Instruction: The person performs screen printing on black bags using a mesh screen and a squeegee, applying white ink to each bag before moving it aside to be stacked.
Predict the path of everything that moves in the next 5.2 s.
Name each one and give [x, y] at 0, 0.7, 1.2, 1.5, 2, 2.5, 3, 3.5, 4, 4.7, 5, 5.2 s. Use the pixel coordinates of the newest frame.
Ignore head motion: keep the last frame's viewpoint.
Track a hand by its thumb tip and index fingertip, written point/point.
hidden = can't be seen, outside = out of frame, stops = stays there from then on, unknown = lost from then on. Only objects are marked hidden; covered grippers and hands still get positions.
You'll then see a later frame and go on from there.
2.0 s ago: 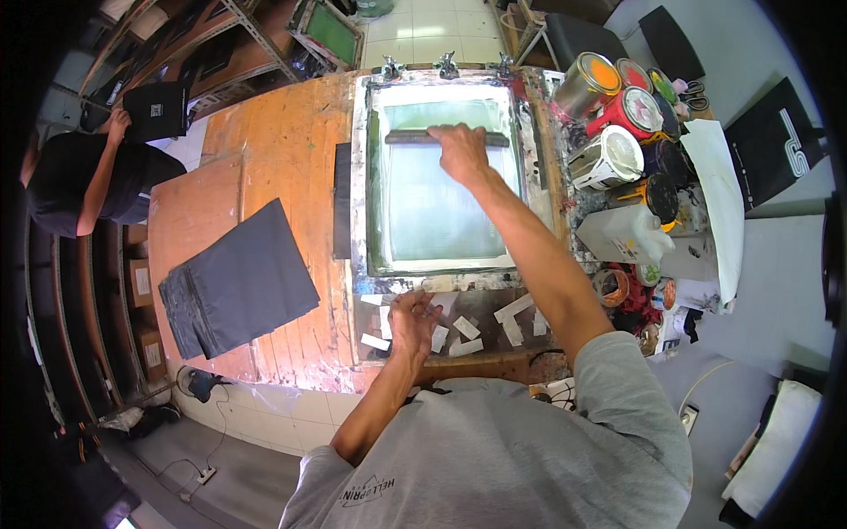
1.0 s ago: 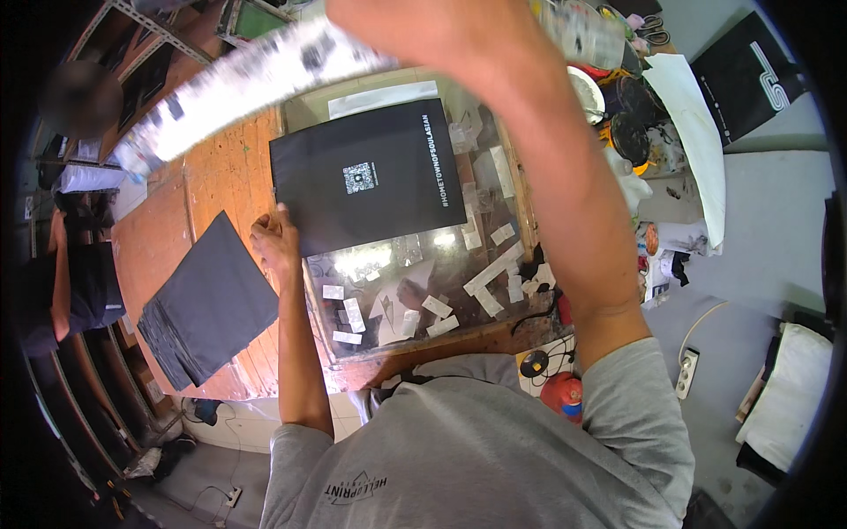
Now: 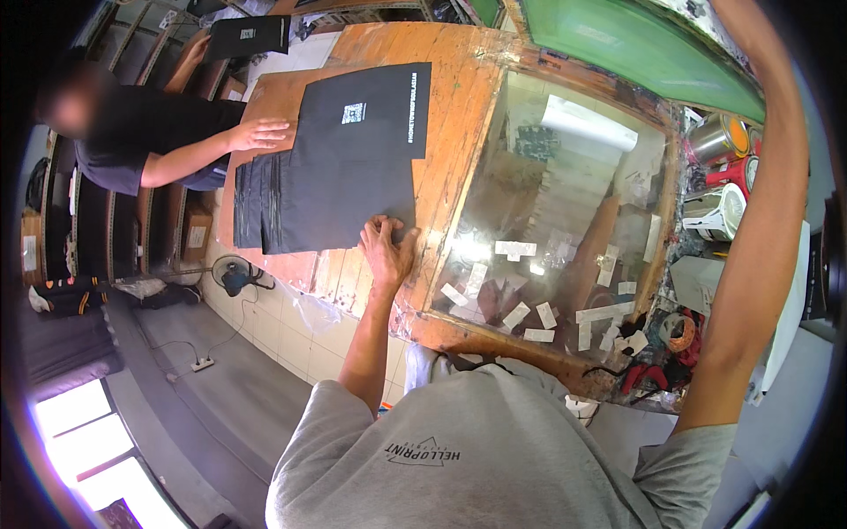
squeegee: hidden hidden hidden hidden hidden outside [628, 137] [603, 101] [565, 237] [562, 224] [592, 124] [589, 146]
framed mesh printing screen: hidden [626, 54] [649, 62] [648, 60] [650, 63] [649, 61] [633, 157] [580, 168] stops
black bag: [341, 198] [465, 179] [550, 173] [544, 175] [541, 174] [541, 175] [511, 162] [475, 148] stops
left hand: [408, 226]/[394, 226] [532, 213]/[526, 177] [583, 224]/[589, 187] [560, 236]/[564, 202] [560, 235]/[562, 200] [589, 222]/[599, 189] [541, 237]/[535, 198] [515, 258]/[512, 263] [518, 263]/[515, 262] [510, 264]/[511, 261] stops

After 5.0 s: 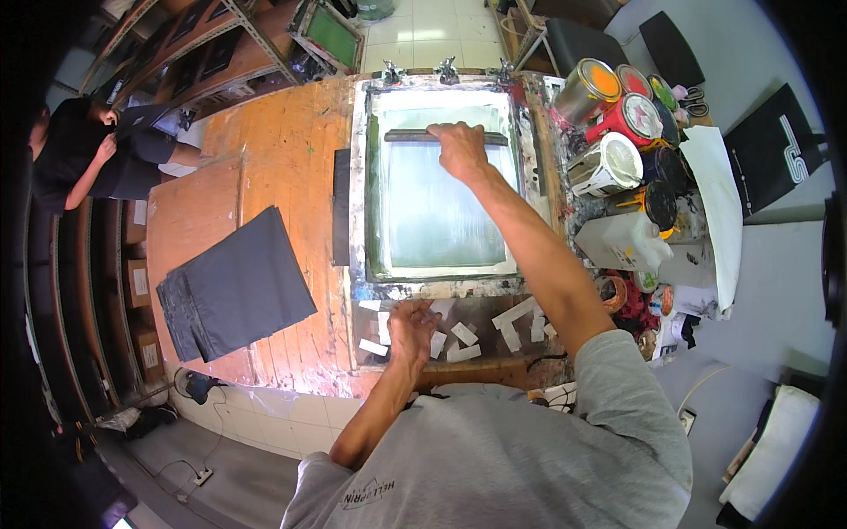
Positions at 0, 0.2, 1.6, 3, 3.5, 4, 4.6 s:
squeegee: [446, 136] [447, 161] hidden hidden hidden hidden hidden
framed mesh printing screen: [442, 185] [442, 186] hidden [444, 64] [449, 70] [443, 70] [476, 67]
black bag: [341, 208] [341, 208] [331, 202] [120, 150] stops
black bag: [242, 283] [242, 283] [242, 283] [299, 268] [420, 198] [420, 203] [430, 197]
left hand: [408, 303]/[417, 299] [409, 301]/[417, 298] [256, 228]/[250, 234] [354, 265]/[339, 250] [472, 233]/[470, 201] [452, 259]/[444, 226] [453, 253]/[445, 221]
right hand: [447, 149]/[430, 138] [452, 172]/[432, 159] unknown

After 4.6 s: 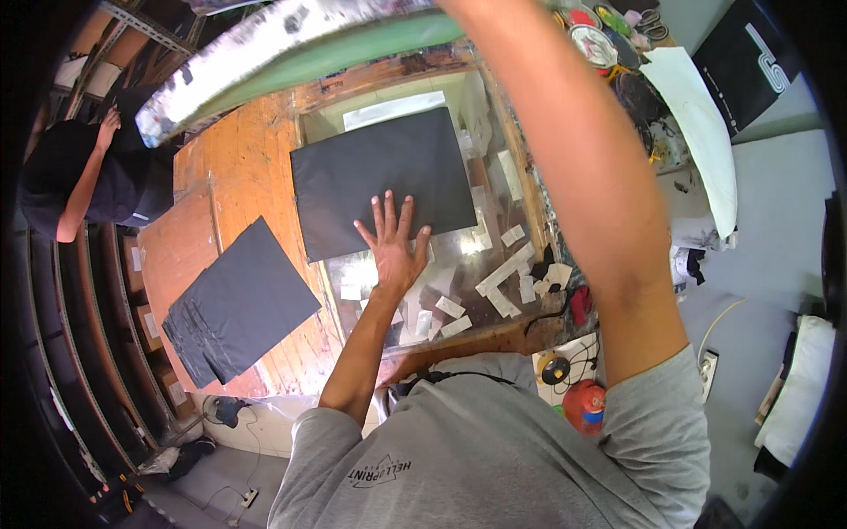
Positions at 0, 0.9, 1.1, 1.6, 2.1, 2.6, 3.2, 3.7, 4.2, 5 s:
squeegee: hidden [390, 135] [411, 224] [419, 254] [387, 133] [412, 240] hidden hidden hidden hidden
framed mesh printing screen: [351, 46] [391, 169] [388, 166] [392, 167] [390, 166] [381, 163] [279, 92] [330, 53] [311, 52] [320, 59]
black bag: [383, 183] [299, 217] [299, 217] [299, 217] [299, 217] [299, 217] [374, 194] [297, 215] [208, 259] [208, 259]
black bag: [246, 302] [246, 302] [246, 302] [246, 302] [246, 302] [246, 302] [246, 302] [246, 302] [238, 325] [370, 187]
left hand: [418, 232]/[401, 202] [393, 290]/[397, 287] [393, 284]/[395, 285] [391, 284]/[396, 276] [391, 291]/[396, 287] [389, 293]/[382, 289] [303, 233]/[291, 245] [233, 258]/[226, 264] [312, 301]/[305, 305] [446, 208]/[442, 179]
right hand: outside [398, 145]/[373, 138] [421, 239]/[393, 223] [424, 269]/[403, 254] [389, 142]/[370, 136] [433, 256]/[396, 237] outside outside outside outside

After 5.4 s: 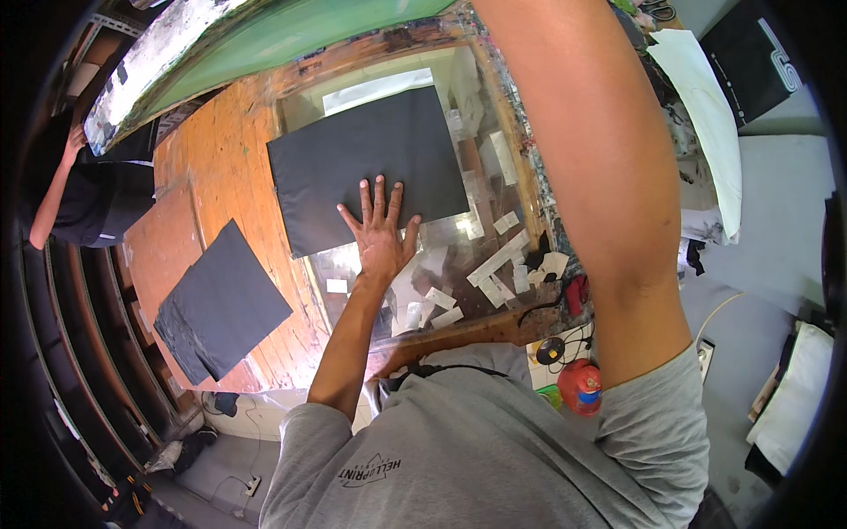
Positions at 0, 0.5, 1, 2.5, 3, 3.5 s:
squeegee: hidden hidden hidden [407, 217] [395, 174] [395, 156]
framed mesh printing screen: [298, 29] [298, 28] [302, 29] [382, 145] stops
black bag: [368, 171] [368, 170] [367, 170] [281, 200] stops
left hand: [416, 218]/[397, 184] [417, 219]/[396, 182] [418, 217]/[396, 182] [382, 264]/[388, 256] [381, 273]/[390, 267] [384, 275]/[384, 272]
right hand: outside outside outside [417, 230]/[390, 213] [403, 187]/[377, 174] [404, 168]/[376, 155]

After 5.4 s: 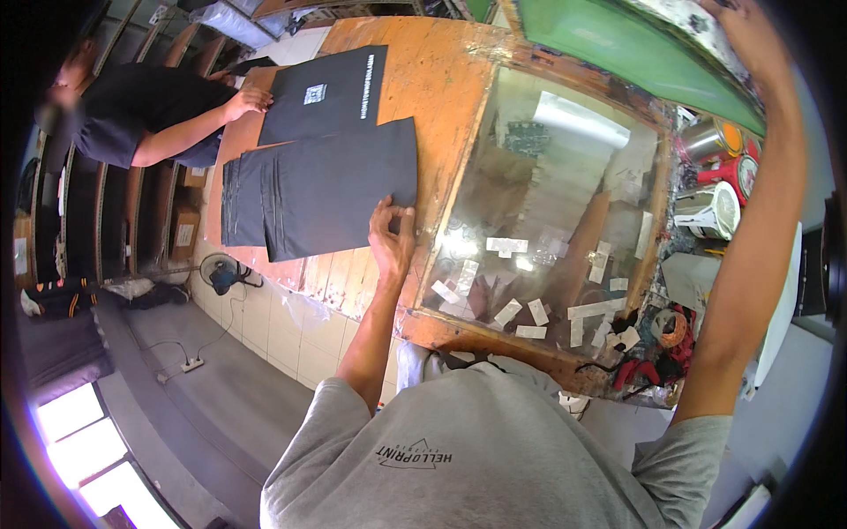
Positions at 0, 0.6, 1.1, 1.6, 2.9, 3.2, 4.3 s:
squeegee: hidden hidden hidden hidden [597, 104] [580, 160] [574, 139]
framed mesh printing screen: [635, 46] [638, 55] [651, 64] [644, 60] [567, 165] stops
black bag: [337, 189] [428, 176] [547, 168] hidden [468, 143] stops
left hand: [410, 211]/[406, 215] [499, 198]/[489, 185] [586, 230]/[594, 203] unknown
right hand: outside [697, 10]/outside [699, 8]/outside [692, 7]/outside [599, 115]/[586, 93] [579, 177]/[567, 152] [575, 152]/[560, 130]

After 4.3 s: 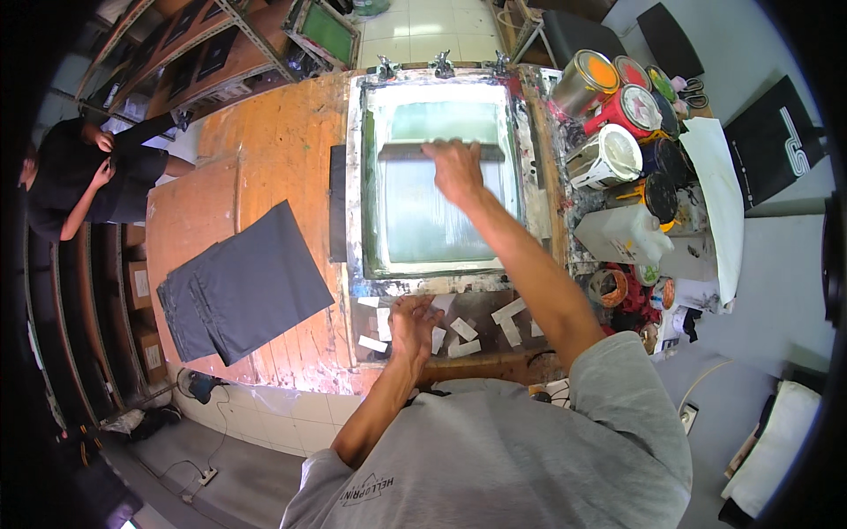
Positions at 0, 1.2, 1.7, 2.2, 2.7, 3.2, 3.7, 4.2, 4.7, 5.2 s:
squeegee: [441, 152] hidden hidden hidden hidden hidden hidden hidden outside outside
framed mesh printing screen: [438, 181] [448, 61] [437, 49] [422, 46] [444, 58] [431, 53] [432, 56] [431, 62] [455, 58] [451, 64]
black bag: [337, 204] [427, 197] [304, 199] [299, 108] stops
black bag: [258, 282] [258, 282] [258, 282] [254, 290] [369, 207] [424, 196] stops
left hand: [410, 298]/[418, 298] [346, 215]/[327, 219] [240, 231]/[234, 239] [317, 281]/[315, 284] [442, 226]/[436, 198] [450, 244]/[440, 213] unknown
right hand: [447, 164]/[425, 149] outside outside outside outside outside outside outside outside outside

